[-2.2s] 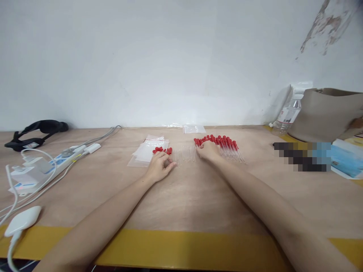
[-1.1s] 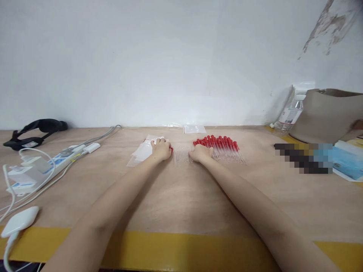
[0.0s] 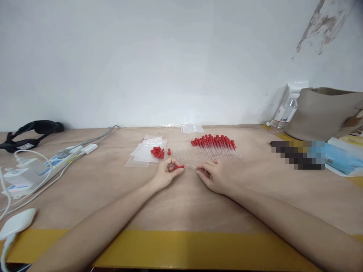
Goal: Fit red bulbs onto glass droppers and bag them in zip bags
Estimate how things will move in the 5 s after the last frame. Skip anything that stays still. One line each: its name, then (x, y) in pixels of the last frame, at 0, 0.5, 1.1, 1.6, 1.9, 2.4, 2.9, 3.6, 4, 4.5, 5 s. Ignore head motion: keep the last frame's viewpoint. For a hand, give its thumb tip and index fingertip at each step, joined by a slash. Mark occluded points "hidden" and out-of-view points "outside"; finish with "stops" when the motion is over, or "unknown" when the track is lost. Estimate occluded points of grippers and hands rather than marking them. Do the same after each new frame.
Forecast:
red rubber bulb: (179, 167) (180, 166) (180, 169) (183, 172) (182, 174) (183, 175) (184, 173) (183, 176) (181, 178) (185, 172) (197, 144)
clear glass dropper tube: (193, 168) (192, 169) (191, 171) (192, 173) (193, 175) (193, 176) (194, 174) (194, 177) (193, 177) (194, 173) (203, 152)
left hand: (185, 170)/(179, 167) (185, 169)/(183, 166) (185, 171)/(185, 172) (187, 174)/(187, 175) (188, 176)/(188, 175) (189, 177)/(189, 175) (189, 175)/(188, 173) (191, 178)/(193, 176) (191, 177)/(190, 185) (189, 180)/(188, 172) (185, 178)/(185, 171)
right hand: (199, 172)/(196, 171) (197, 173)/(195, 172) (199, 173)/(194, 173) (200, 173)/(196, 175) (198, 174)/(197, 177) (194, 174)/(194, 182) (196, 173)/(197, 175) (196, 175)/(196, 178) (196, 177)/(195, 179) (198, 173)/(196, 175) (204, 151)/(206, 156)

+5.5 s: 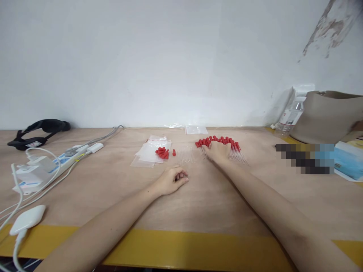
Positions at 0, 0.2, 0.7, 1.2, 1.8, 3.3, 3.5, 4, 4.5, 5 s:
red rubber bulb: (174, 153) (174, 153) (174, 153) (175, 147) (186, 170) (189, 180) (189, 179) (201, 146) (200, 141) (201, 141)
clear glass dropper tube: hidden hidden (192, 157) (207, 157) (201, 170) (198, 180) (199, 179) (208, 159) (203, 151) hidden
left hand: (187, 179)/(188, 177) (188, 179)/(188, 177) (175, 157)/(174, 156) (174, 152)/(172, 152) (188, 171)/(190, 171) (194, 181)/(196, 181) (194, 180)/(196, 180) (168, 158)/(168, 155) stops
right hand: (204, 145)/(210, 150) (195, 148)/(200, 152) (193, 150)/(196, 153) (211, 162)/(209, 160) (207, 172)/(204, 171) (200, 178)/(202, 185) (199, 177)/(200, 186) (206, 157)/(206, 161) (199, 146)/(202, 147) (200, 146)/(203, 149)

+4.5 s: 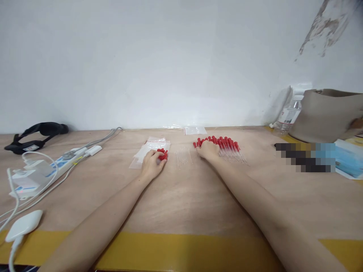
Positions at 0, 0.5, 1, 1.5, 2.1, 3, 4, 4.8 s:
red rubber bulb: hidden hidden (160, 156) (159, 155) (178, 168) (188, 175) (190, 182) (199, 144)
clear glass dropper tube: hidden hidden hidden hidden hidden (198, 177) (199, 181) (201, 152)
left hand: (165, 159)/(164, 155) (165, 158)/(165, 156) (164, 158)/(163, 158) (162, 156)/(163, 153) (182, 168)/(181, 167) (192, 177)/(193, 177) (196, 184)/(197, 182) (164, 158)/(163, 156)
right hand: (198, 146)/(202, 148) (199, 147)/(203, 149) (197, 149)/(202, 150) (192, 149)/(197, 153) (200, 148)/(201, 150) (204, 178)/(201, 179) (201, 180)/(203, 188) (200, 148)/(202, 151)

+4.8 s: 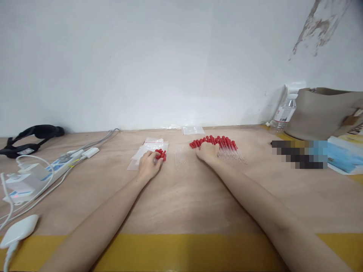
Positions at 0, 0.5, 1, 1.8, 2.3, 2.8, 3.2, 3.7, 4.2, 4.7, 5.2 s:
red rubber bulb: hidden (157, 159) (160, 158) (185, 179) (186, 170) (187, 174) (187, 179) (187, 181) (194, 155) (195, 142) hidden
clear glass dropper tube: hidden hidden (180, 158) (203, 165) (199, 171) (197, 175) (198, 179) (198, 180) (202, 163) (198, 150) hidden
red rubber bulb: hidden hidden hidden hidden hidden hidden hidden hidden hidden (157, 152) (167, 151)
left hand: (162, 158)/(161, 156) (162, 157)/(161, 158) (165, 158)/(163, 159) (189, 181)/(188, 176) (187, 172)/(188, 172) (191, 175)/(190, 176) (192, 181)/(193, 181) (193, 182)/(193, 182) (174, 162)/(171, 153) (163, 158)/(164, 151) (170, 159)/(171, 151)
right hand: (198, 148)/(201, 151) (190, 149)/(194, 153) (182, 154)/(185, 155) (209, 169)/(207, 169) (205, 175)/(204, 176) (204, 178)/(203, 180) (204, 178)/(204, 181) (200, 178)/(203, 186) (205, 166)/(203, 169) (199, 148)/(200, 149) (183, 154)/(187, 156)

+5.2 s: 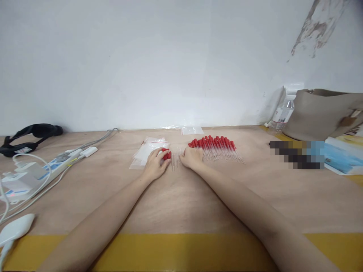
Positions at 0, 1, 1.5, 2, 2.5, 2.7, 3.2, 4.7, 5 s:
red rubber bulb: (165, 151) (184, 179) (185, 172) (185, 172) (185, 179) (185, 179) (185, 180) hidden hidden
clear glass dropper tube: (180, 159) (201, 163) (199, 170) (196, 174) (196, 180) (195, 179) (195, 180) hidden hidden
clear glass dropper tube: hidden hidden hidden hidden hidden hidden hidden (185, 159) (186, 149)
left hand: (169, 159)/(170, 151) (187, 178)/(190, 179) (188, 174)/(190, 174) (190, 175)/(190, 175) (191, 180)/(192, 181) (191, 180)/(192, 180) (192, 182)/(193, 181) (160, 158)/(164, 154) (169, 161)/(170, 155)
right hand: (181, 154)/(185, 156) (210, 166)/(205, 166) (206, 172)/(201, 173) (202, 177)/(198, 178) (203, 179)/(199, 182) (201, 178)/(200, 182) (197, 178)/(198, 186) (186, 156)/(188, 159) (193, 154)/(193, 154)

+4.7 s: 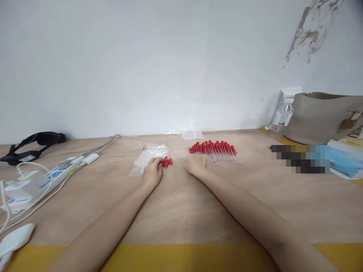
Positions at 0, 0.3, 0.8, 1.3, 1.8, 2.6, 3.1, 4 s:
red rubber bulb: (161, 162) (166, 165) (182, 175) (185, 182) (184, 187) (200, 151) (202, 146) hidden
clear glass dropper tube: (186, 164) (187, 154) (193, 175) (195, 183) (195, 185) (209, 160) (205, 155) hidden
left hand: (161, 164)/(165, 160) (170, 167)/(170, 160) (186, 178)/(187, 176) (188, 183)/(190, 184) (190, 188)/(190, 189) (167, 165)/(167, 159) (167, 167)/(169, 162) (164, 162)/(165, 163)
right hand: (187, 161)/(189, 164) (194, 159)/(194, 160) (204, 178)/(198, 178) (201, 183)/(199, 186) (201, 183)/(203, 189) (209, 159)/(209, 164) (204, 150)/(205, 151) (188, 157)/(190, 157)

